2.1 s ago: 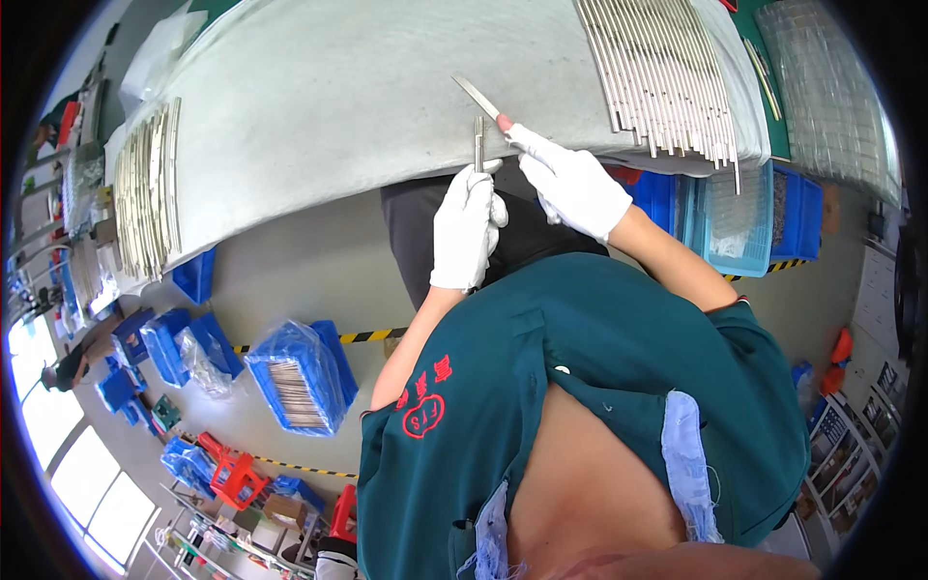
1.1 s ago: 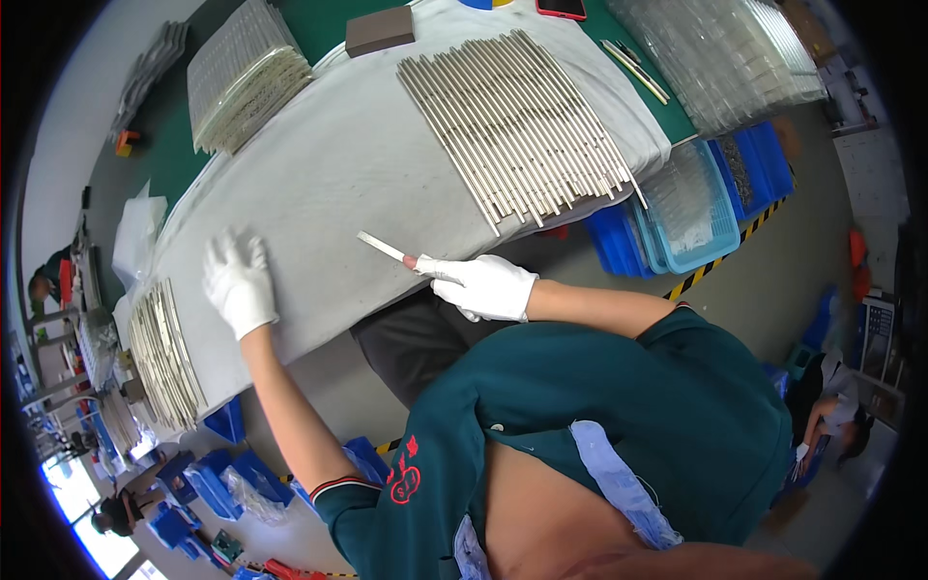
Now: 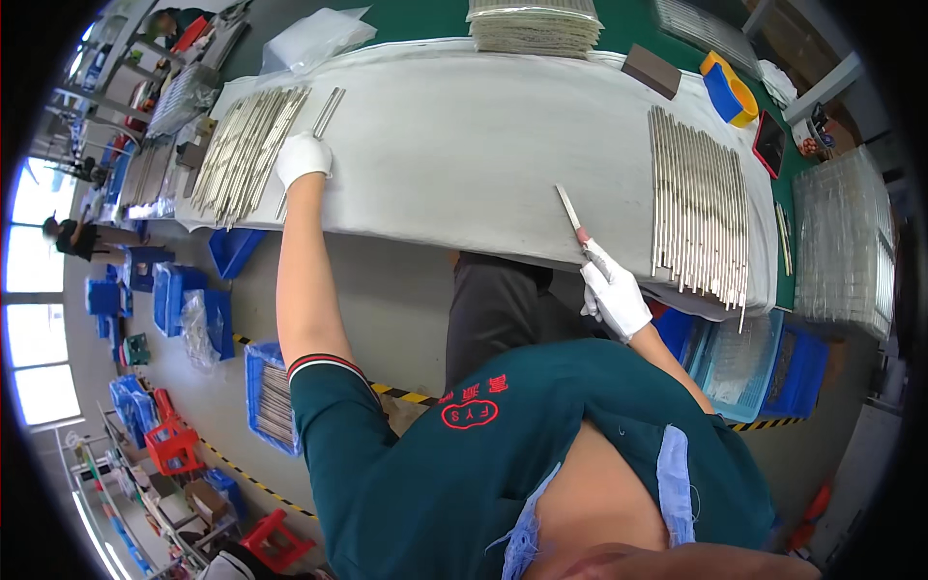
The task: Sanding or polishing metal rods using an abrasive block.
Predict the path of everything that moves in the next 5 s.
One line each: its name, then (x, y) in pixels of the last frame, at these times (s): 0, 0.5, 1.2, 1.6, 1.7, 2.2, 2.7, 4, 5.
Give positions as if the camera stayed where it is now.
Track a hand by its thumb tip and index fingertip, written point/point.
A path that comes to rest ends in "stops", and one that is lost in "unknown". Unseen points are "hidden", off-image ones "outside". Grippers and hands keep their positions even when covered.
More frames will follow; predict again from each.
white abrasive stick: (570, 212) (581, 219) (571, 259) (567, 254) (559, 244) (571, 262) (571, 259) (570, 219) (561, 217)
metal rod: (310, 148) (510, 244) (492, 290) (495, 291) (499, 290) (497, 295) (499, 294) (513, 295) (537, 300)
left hand: (316, 141)/(312, 142) (515, 240)/(520, 223) (511, 282)/(511, 268) (527, 280)/(528, 265) (527, 280)/(530, 265) (513, 286)/(525, 264) (530, 281)/(531, 267) (535, 286)/(540, 286) (551, 272)/(559, 272)
right hand: (584, 270)/(577, 241) (595, 280)/(592, 246) (605, 318)/(593, 287) (605, 309)/(586, 277) (598, 304)/(579, 272) (606, 314)/(585, 281) (604, 312)/(586, 279) (590, 293)/(586, 249) (586, 296)/(576, 248)

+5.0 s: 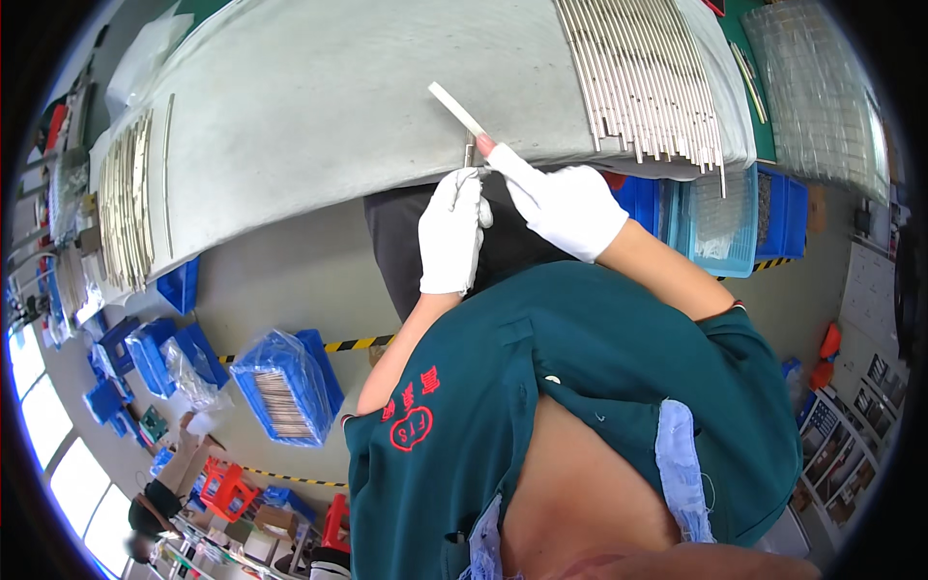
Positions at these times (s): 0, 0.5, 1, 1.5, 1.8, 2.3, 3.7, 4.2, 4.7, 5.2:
white abrasive stick: (458, 112) (468, 100) (475, 103) (482, 106) (475, 104) (493, 113) (461, 134) (481, 155) (489, 153) (458, 138)
metal rod: (464, 217) (461, 206) (472, 46) (550, 51) stops
metal rod: (165, 174) (165, 174) (165, 174) (166, 181) (210, 156) (407, 225) (405, 235) (406, 233) (415, 223) (417, 221)
left hand: (470, 179)/(482, 174) (470, 176)/(489, 175) (524, 108)/(542, 91) (183, 136)/(168, 140) (208, 135)/(212, 140) (417, 208)/(434, 217) (443, 196)/(440, 177) (441, 198)/(437, 178) (445, 196)/(448, 186) (446, 193)/(452, 186)
right hand: (523, 192)/(488, 142) (512, 177)/(493, 126) (519, 179)/(511, 160) (523, 177)/(508, 131) (517, 175)/(502, 130) (542, 189)/(524, 133) (532, 197)/(497, 164) (549, 203)/(506, 172) (557, 208)/(516, 176) (532, 190)/(487, 161)

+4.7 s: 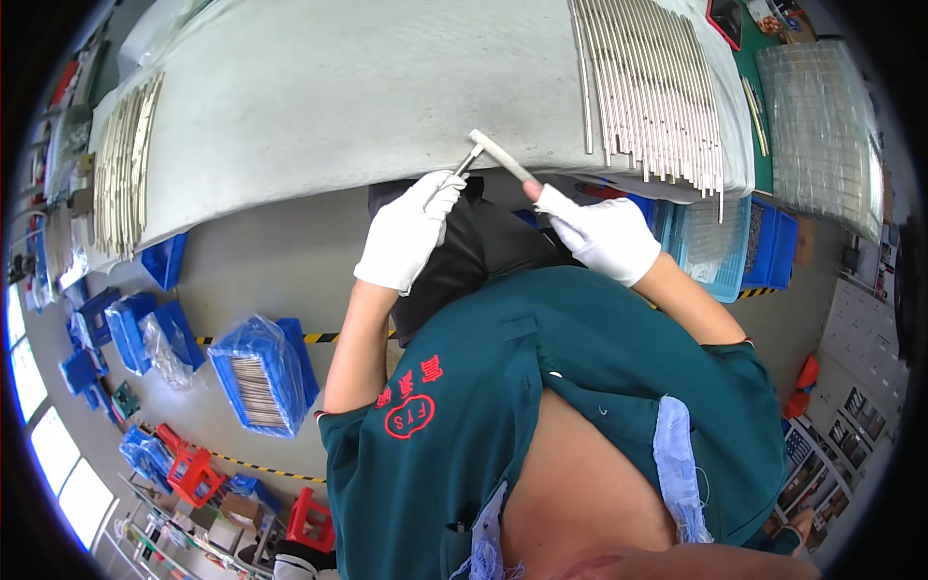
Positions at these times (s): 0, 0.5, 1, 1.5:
white abrasive stick: (502, 157) (472, 138) (477, 107) (495, 123)
metal rod: (420, 217) (423, 217) (428, 214) (463, 208)
left hand: (453, 194)/(455, 185) (454, 192)/(460, 185) (454, 191)/(463, 187) (477, 176)/(493, 180)
right hand: (561, 219)/(526, 182) (538, 198)/(500, 164) (531, 186)/(506, 145) (541, 206)/(522, 155)

